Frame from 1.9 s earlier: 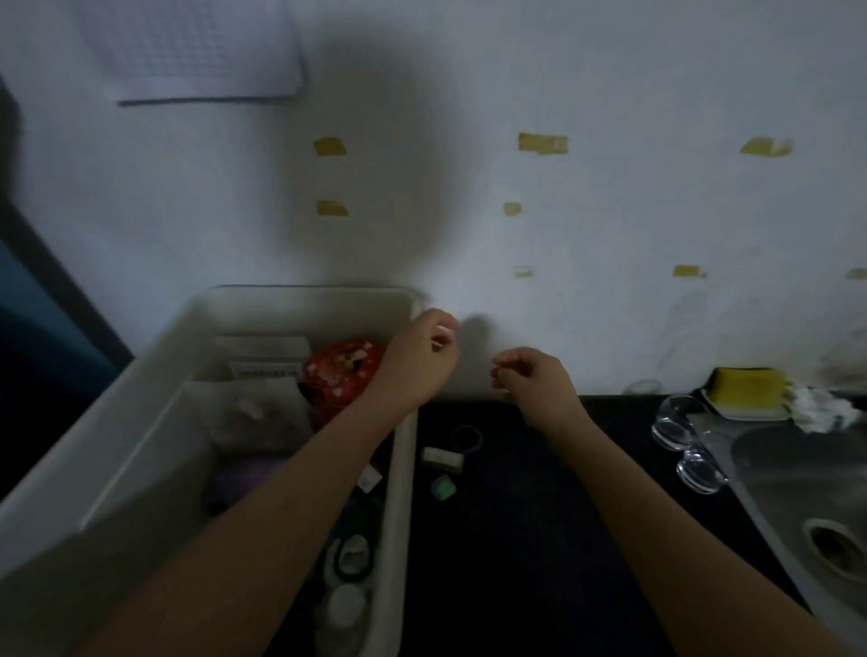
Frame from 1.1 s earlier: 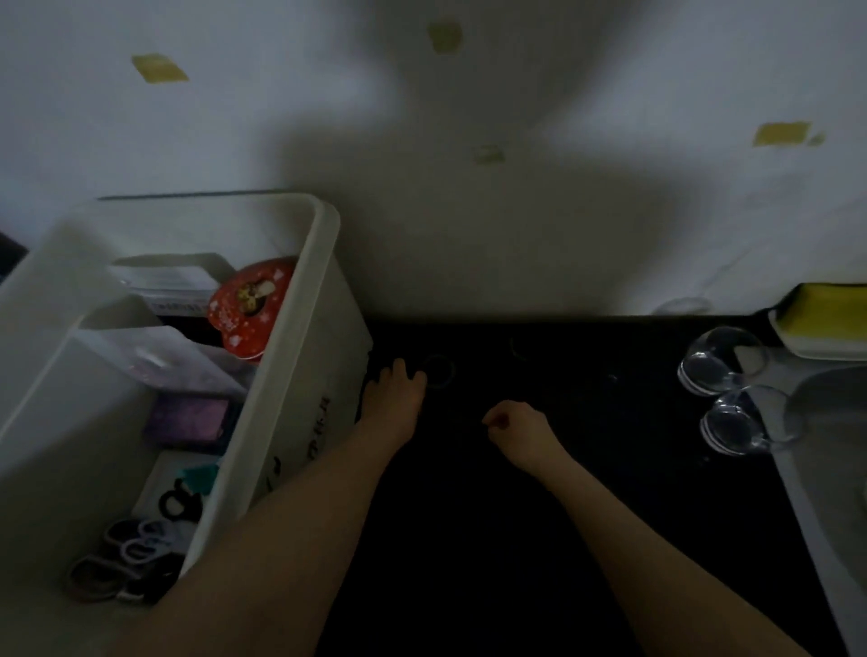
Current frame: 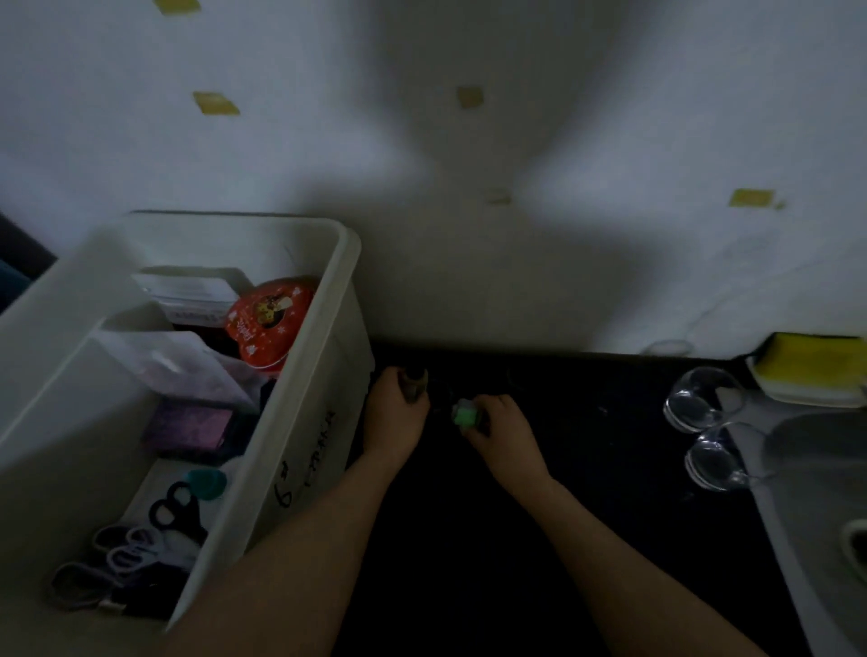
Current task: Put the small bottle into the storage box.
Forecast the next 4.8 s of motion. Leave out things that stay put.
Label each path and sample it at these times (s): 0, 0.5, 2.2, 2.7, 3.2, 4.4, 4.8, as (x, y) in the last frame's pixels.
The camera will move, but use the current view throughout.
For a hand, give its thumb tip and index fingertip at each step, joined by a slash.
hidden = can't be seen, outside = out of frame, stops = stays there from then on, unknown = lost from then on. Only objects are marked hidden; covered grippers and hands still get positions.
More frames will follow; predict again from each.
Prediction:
small bottle with black cap: (412, 385) (210, 237) (155, 394) stops
small green and clear container: (465, 415) (346, 308) hidden (192, 423) stops
black-handled scissors: (180, 515) (180, 515) (180, 515) (180, 515) (168, 512) (157, 544) (155, 574)
left hand: (422, 388)/(416, 386) (253, 245)/(239, 233) (155, 399)/(149, 383) (103, 393)/(113, 357) (117, 464)/(152, 442) (126, 463)/(156, 442) (126, 465)/(153, 448)
right hand: (462, 425)/(469, 402) (328, 322)/(348, 290) (177, 422)/(197, 414) (161, 472)/(189, 438) (174, 522)/(195, 506) (155, 528)/(193, 514) (155, 569)/(188, 571)

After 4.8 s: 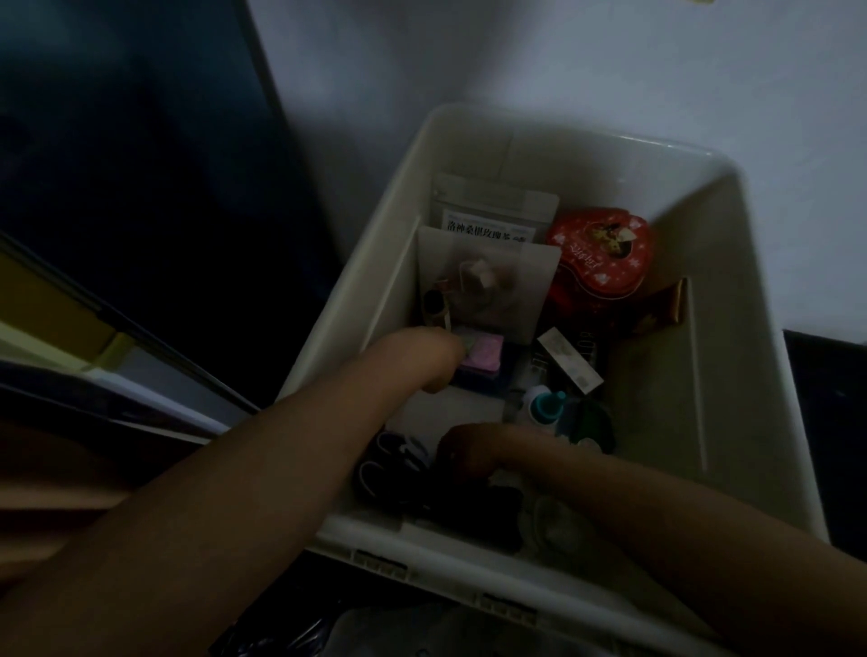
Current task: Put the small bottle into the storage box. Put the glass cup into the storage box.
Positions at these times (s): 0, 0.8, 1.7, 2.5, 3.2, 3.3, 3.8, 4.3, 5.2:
clear glass cup: hidden hidden hidden outside outside outside outside (771, 194) (427, 380)
clear glass cup: hidden hidden hidden (799, 441) (802, 428) (806, 417) (799, 306) (620, 239) (471, 374)
left hand: (433, 376)/(438, 362) (447, 375)/(443, 357) outside outside outside outside outside (834, 270)/(845, 101) (440, 403)/(448, 318)
right hand: (442, 480)/(468, 487) (435, 432)/(454, 422) outside outside outside outside outside outside/(866, 217) (471, 413)/(499, 354)

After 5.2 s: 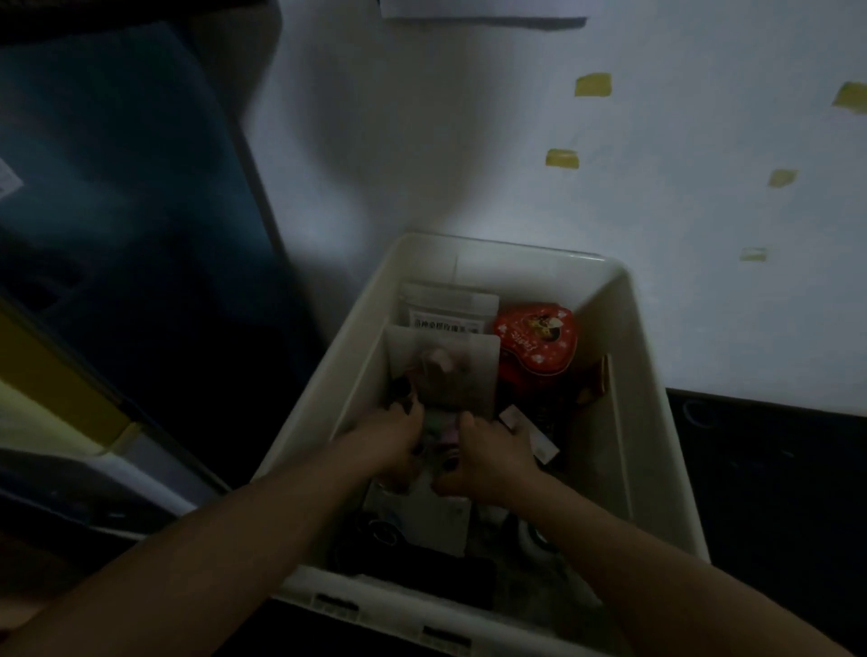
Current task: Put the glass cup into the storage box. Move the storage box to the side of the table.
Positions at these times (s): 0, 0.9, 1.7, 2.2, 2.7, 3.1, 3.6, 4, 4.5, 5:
clear glass cup: (401, 461) (397, 477) (415, 497) stops
clear glass cup: (451, 458) (454, 491) (467, 499) stops
white plastic storage box: (488, 440) (488, 440) (488, 440) (488, 440) (509, 471) (506, 466) (498, 487) (484, 535) outside outside
left hand: (407, 477)/(414, 400) (403, 458)/(413, 423) (402, 361)/(373, 313) (417, 390)/(397, 338) (432, 380)/(373, 342) (414, 397)/(385, 391) (379, 481)/(362, 470) outside/(321, 649) outside unknown
right hand: (432, 483)/(458, 429) (434, 498)/(438, 437) (542, 359)/(558, 347) (602, 361)/(615, 352) (658, 369)/(680, 345) (689, 399)/(719, 370) (699, 429)/(701, 404) (690, 454)/(672, 425) outside/(574, 601) unknown

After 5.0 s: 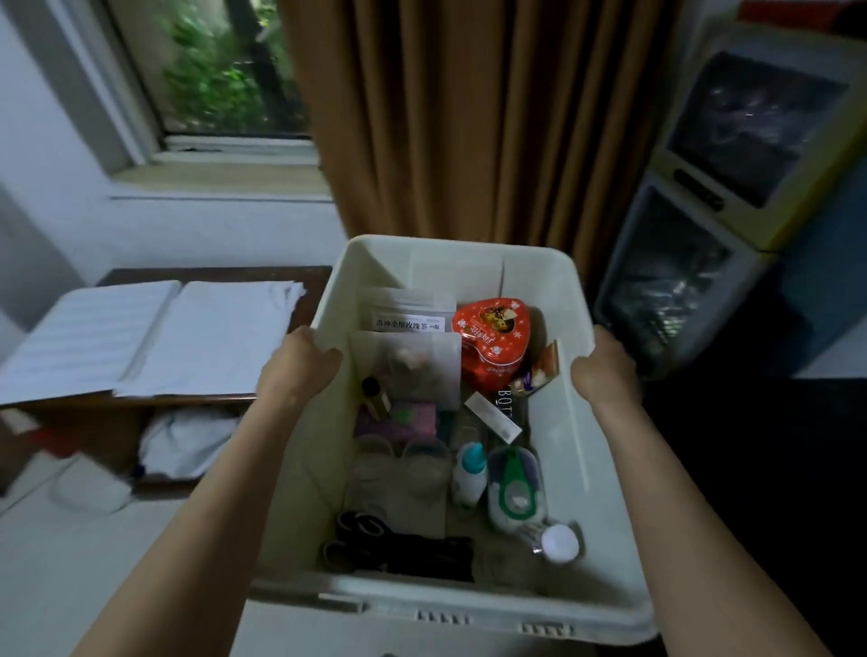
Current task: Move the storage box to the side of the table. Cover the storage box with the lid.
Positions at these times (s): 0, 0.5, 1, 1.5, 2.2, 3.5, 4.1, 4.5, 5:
white plastic storage box: (451, 433) (250, 414) (235, 369) (218, 328) (196, 305) (223, 326) (223, 320) (236, 305) (236, 305)
left hand: (330, 349)/(315, 341) (48, 349)/(50, 353) (58, 314)/(56, 323) (58, 270)/(56, 276) (61, 229)/(65, 226) (113, 256)/(107, 260) (117, 260)/(112, 242) (89, 265)/(79, 252) outside
right hand: (574, 349)/(578, 334) (333, 305)/(341, 297) (284, 261)/(301, 251) (259, 231)/(271, 221) (230, 234)/(247, 226) (252, 247)/(268, 241) (237, 245)/(251, 235) (198, 282)/(196, 274) (30, 251)/(20, 246)

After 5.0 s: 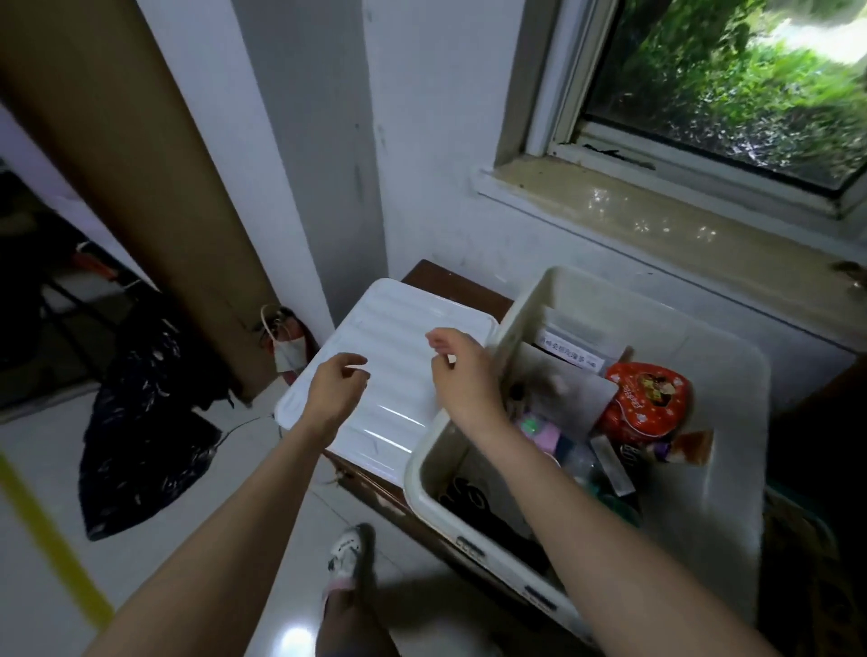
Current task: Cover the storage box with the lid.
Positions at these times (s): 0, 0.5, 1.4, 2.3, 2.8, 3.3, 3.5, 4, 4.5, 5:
white ribbed plastic lid: (389, 379) (381, 371) (401, 392) (398, 356) (404, 352) (418, 359) (428, 362) (465, 365) (467, 350) (431, 337)
left hand: (358, 373)/(366, 359) (289, 345)/(292, 347) (313, 366)/(313, 370) (327, 290)/(321, 304) (335, 288)/(330, 300) (351, 288)/(353, 298) (355, 275)/(360, 285) (380, 286)/(385, 291) (376, 279)/(381, 283) (322, 278)/(317, 280)
right hand: (442, 354)/(427, 333) (360, 317)/(353, 315) (369, 360)/(366, 361) (351, 274)/(358, 289) (350, 272)/(355, 277) (362, 278)/(381, 276) (372, 277)/(388, 275) (424, 284)/(457, 271) (471, 268)/(477, 259) (476, 282)/(486, 281)

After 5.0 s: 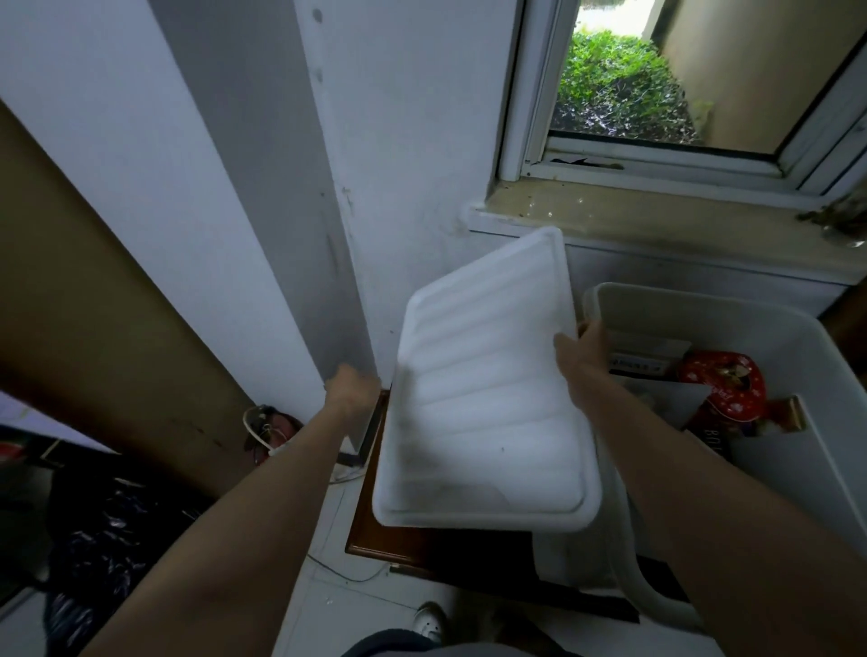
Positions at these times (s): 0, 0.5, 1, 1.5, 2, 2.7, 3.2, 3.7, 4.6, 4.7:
white ribbed plastic lid: (485, 393) (465, 389) (494, 384) (601, 386) (759, 424) (768, 455) (751, 451) (755, 443) (747, 458) (746, 459)
left hand: (372, 380)/(359, 381) (367, 371)/(342, 367) (388, 364)/(365, 383) (466, 332)/(439, 355) (620, 353)/(593, 380) (624, 392)/(602, 411) (611, 394)/(595, 412) (612, 395)/(600, 404) (597, 407)/(594, 417) (598, 409)/(593, 416)
right hand: (560, 334)/(571, 330) (564, 342)/(573, 333) (599, 332)/(611, 329) (745, 346)/(739, 350) outside outside outside outside outside outside

